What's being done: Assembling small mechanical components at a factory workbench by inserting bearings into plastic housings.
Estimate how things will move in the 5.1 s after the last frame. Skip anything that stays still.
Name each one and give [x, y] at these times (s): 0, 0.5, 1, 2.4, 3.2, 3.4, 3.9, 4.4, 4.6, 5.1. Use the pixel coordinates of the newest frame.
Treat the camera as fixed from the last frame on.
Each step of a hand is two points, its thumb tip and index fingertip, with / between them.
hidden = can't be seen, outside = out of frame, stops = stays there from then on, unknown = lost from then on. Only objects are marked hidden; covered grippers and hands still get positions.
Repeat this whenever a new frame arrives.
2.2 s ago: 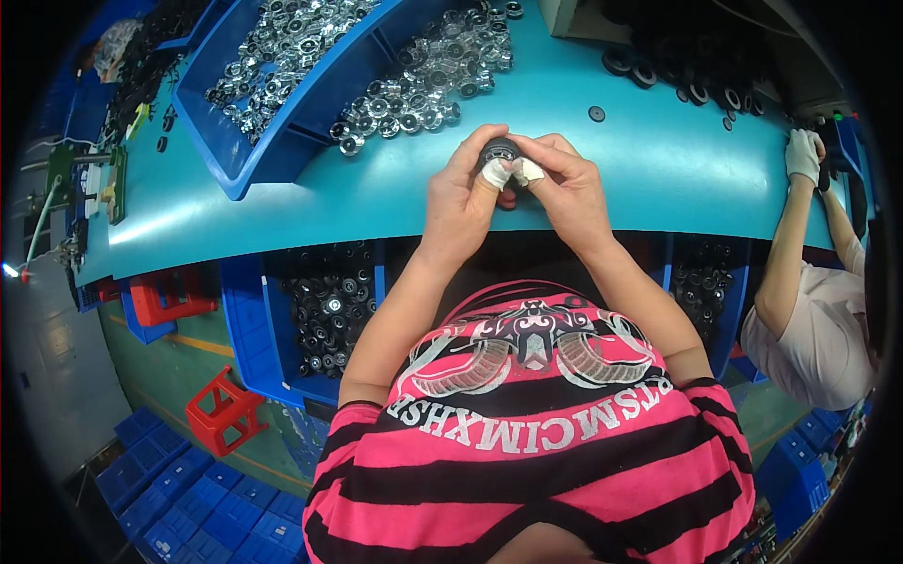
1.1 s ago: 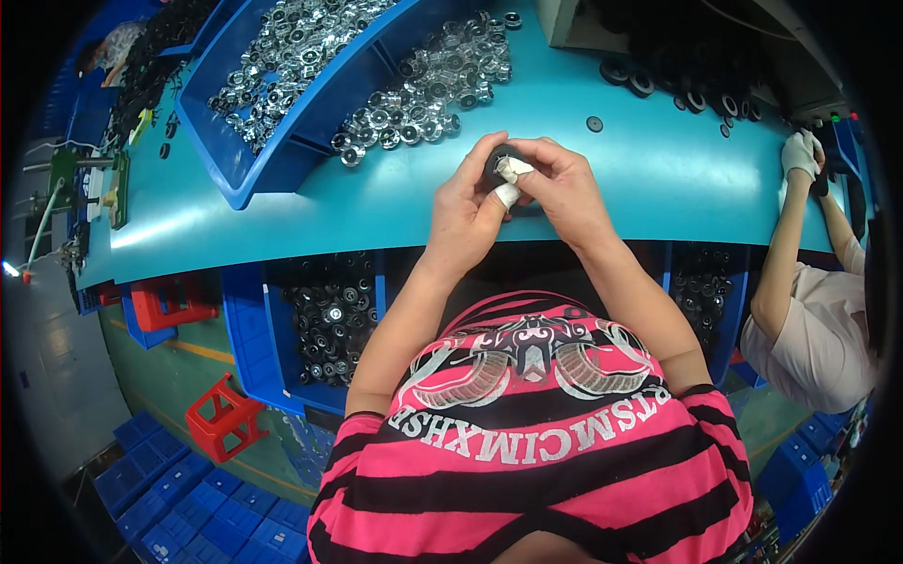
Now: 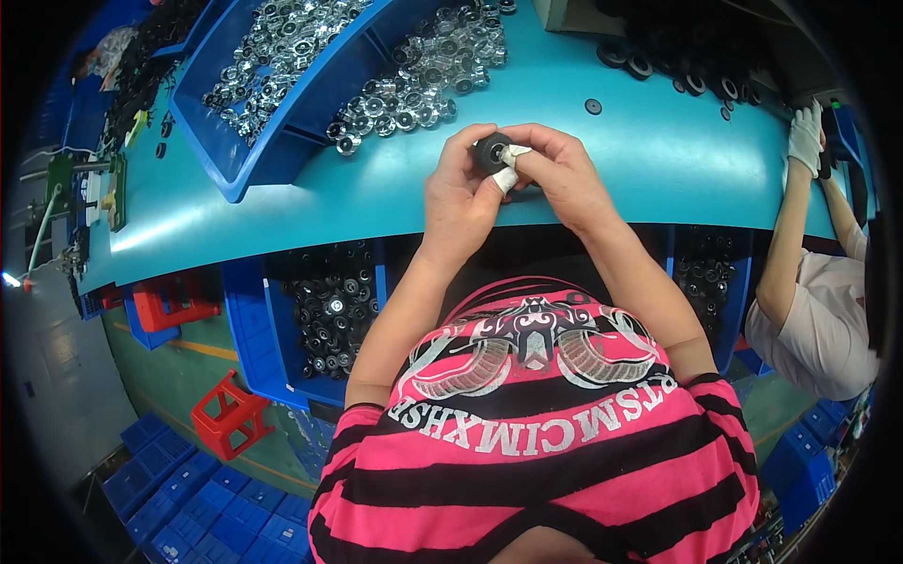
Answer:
black rubber tire ring: [611, 54] [611, 54] [611, 54] [611, 54] [619, 53] [605, 56] [476, 182] [438, 188] [439, 185] [487, 173]
chrome hub insert: [446, 110] [446, 110] [446, 110] [446, 110] [446, 110] [446, 110] [446, 110] [450, 111] [482, 114] [532, 157]
left hand: [511, 174]/[495, 131] [501, 175]/[494, 127] [503, 181]/[504, 131] [509, 179]/[496, 136] [309, 318]/[290, 294] [373, 265]/[362, 234] [443, 168]/[478, 143] [407, 189]/[432, 156] [404, 180]/[438, 166] [446, 162]/[479, 162]
right hand: [515, 158]/[493, 142] [517, 161]/[499, 137] [520, 168]/[501, 148] [528, 159]/[495, 145] [617, 68]/[627, 47] [597, 76]/[607, 46] [505, 190]/[483, 150] [470, 132]/[446, 108] [491, 126]/[472, 105] [546, 170]/[528, 139]

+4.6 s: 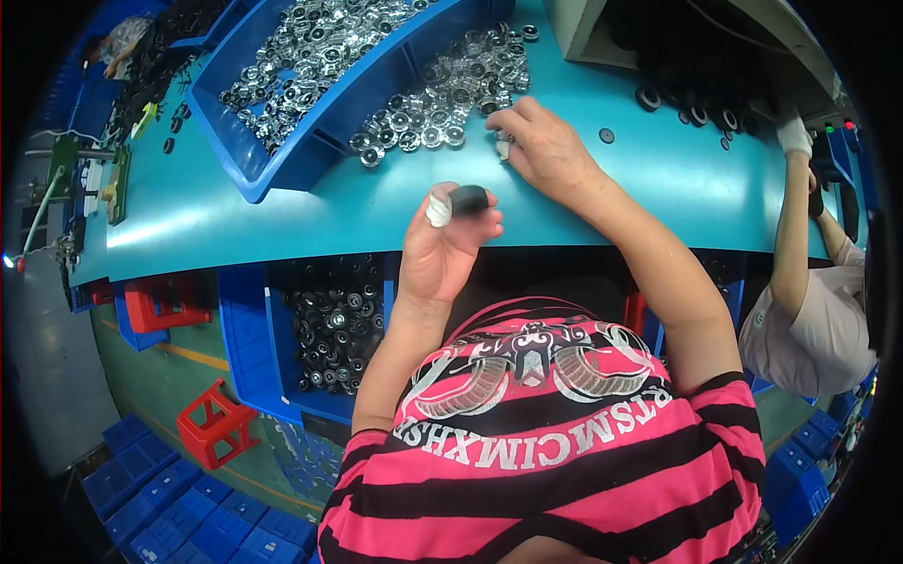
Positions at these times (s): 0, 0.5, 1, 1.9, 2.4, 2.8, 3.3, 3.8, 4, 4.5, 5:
black rubber tire ring: [468, 202] [515, 193] [532, 192] [524, 192] [533, 191] [525, 191] [536, 185] [543, 176] [543, 176] [551, 174] [541, 173]
chrome hub insert: [502, 137] [552, 181] [563, 187] [529, 197] [523, 199] [514, 200] [525, 192] [534, 180] stops
left hand: [429, 195]/[462, 184] [470, 181]/[501, 182] [490, 194]/[510, 186] [491, 187]/[516, 178] [529, 197]/[527, 175] [522, 198]/[520, 179] [532, 190]/[536, 166] [539, 195]/[536, 152] [539, 202]/[530, 151] [540, 197]/[528, 149] [538, 193]/[527, 153]
right hand: [510, 149]/[494, 127] [565, 193]/[549, 163] [569, 206]/[559, 170] [535, 217]/[535, 187] [535, 217]/[534, 179] [532, 226]/[519, 191] [540, 214]/[530, 179] [548, 195]/[532, 171] [546, 195]/[533, 172] [543, 186]/[533, 164] [553, 187]/[534, 158]

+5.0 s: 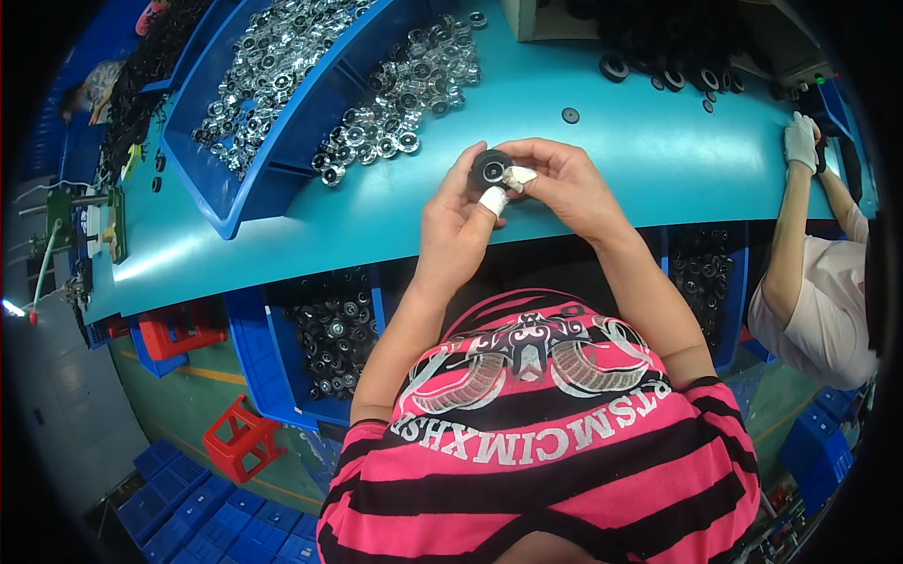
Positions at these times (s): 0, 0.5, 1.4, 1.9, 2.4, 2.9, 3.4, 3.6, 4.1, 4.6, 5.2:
black rubber tire ring: [491, 171] [489, 179] [484, 175] [476, 189] [442, 223] hidden hidden hidden hidden hidden hidden
chrome hub insert: [494, 172] [490, 182] [485, 175] [476, 189] [443, 223] hidden hidden hidden hidden hidden hidden
black rubber tire ring: [614, 66] [614, 66] [614, 66] [614, 66] [614, 66] [607, 72] [456, 208] [444, 213] [432, 205] [458, 200] [462, 199]
chrome hub insert: hidden hidden hidden hidden hidden hidden [465, 79] [465, 79] [496, 105] [500, 193] [505, 202]
left hand: [497, 189]/[483, 148] [492, 188]/[490, 159] [501, 200]/[480, 149] [494, 203]/[474, 166] [461, 232]/[433, 196] [338, 310]/[316, 286] [430, 205]/[457, 169] [418, 208]/[443, 174] [402, 208]/[432, 189] [420, 191]/[456, 185] [423, 192]/[458, 183]
right hand: [513, 180]/[492, 152] [513, 179]/[494, 160] [506, 176]/[486, 154] [502, 186]/[484, 175] [517, 164]/[508, 149] [597, 88]/[605, 58] [497, 200]/[471, 145] [493, 116]/[474, 82] [499, 111]/[495, 92] [510, 208]/[500, 172] [505, 217]/[503, 179]

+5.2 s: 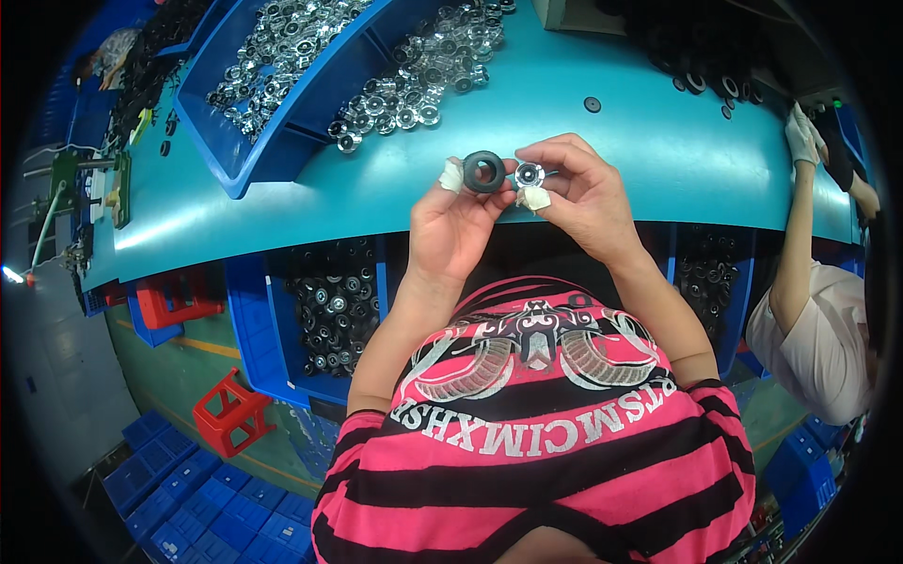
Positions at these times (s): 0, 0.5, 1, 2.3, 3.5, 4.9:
black rubber tire ring: [483, 172] [491, 178] [480, 171] [486, 169] [502, 165] [506, 170]
chrome hub insert: [528, 176] [507, 181] [479, 175] [487, 172] [505, 166] [507, 173]
left hand: [441, 164]/[477, 159] [463, 171]/[498, 156] [481, 170]/[490, 150] [498, 164]/[495, 143] [511, 190]/[498, 138] [502, 197]/[509, 138]
right hand: [524, 195]/[524, 158] [517, 197]/[517, 171] [516, 195]/[511, 141] [512, 192]/[495, 159] [514, 171]/[504, 158] [513, 176]/[504, 162]

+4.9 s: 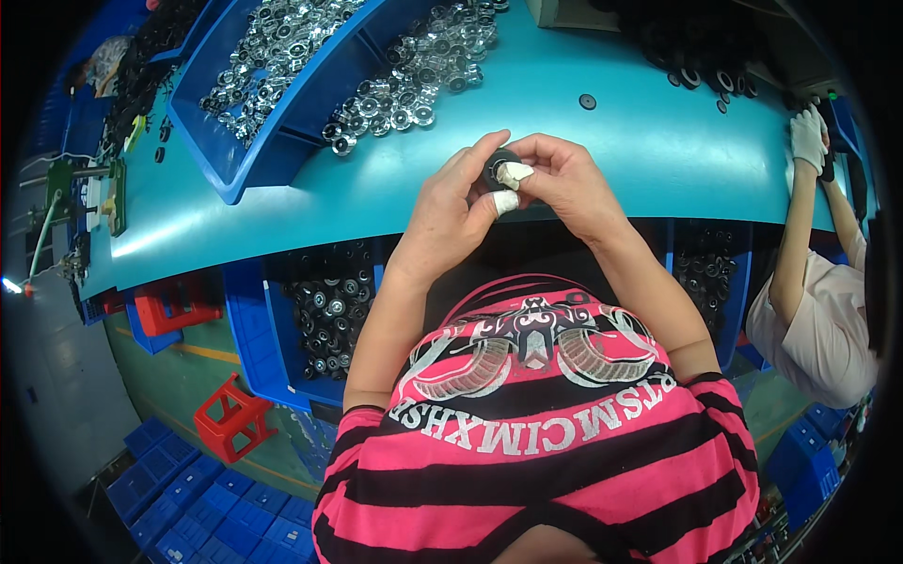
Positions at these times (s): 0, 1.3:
black rubber tire ring: [502, 169] [492, 154]
chrome hub insert: [504, 172] [493, 154]
right hand: [509, 175]/[500, 162] [517, 159]/[498, 157]

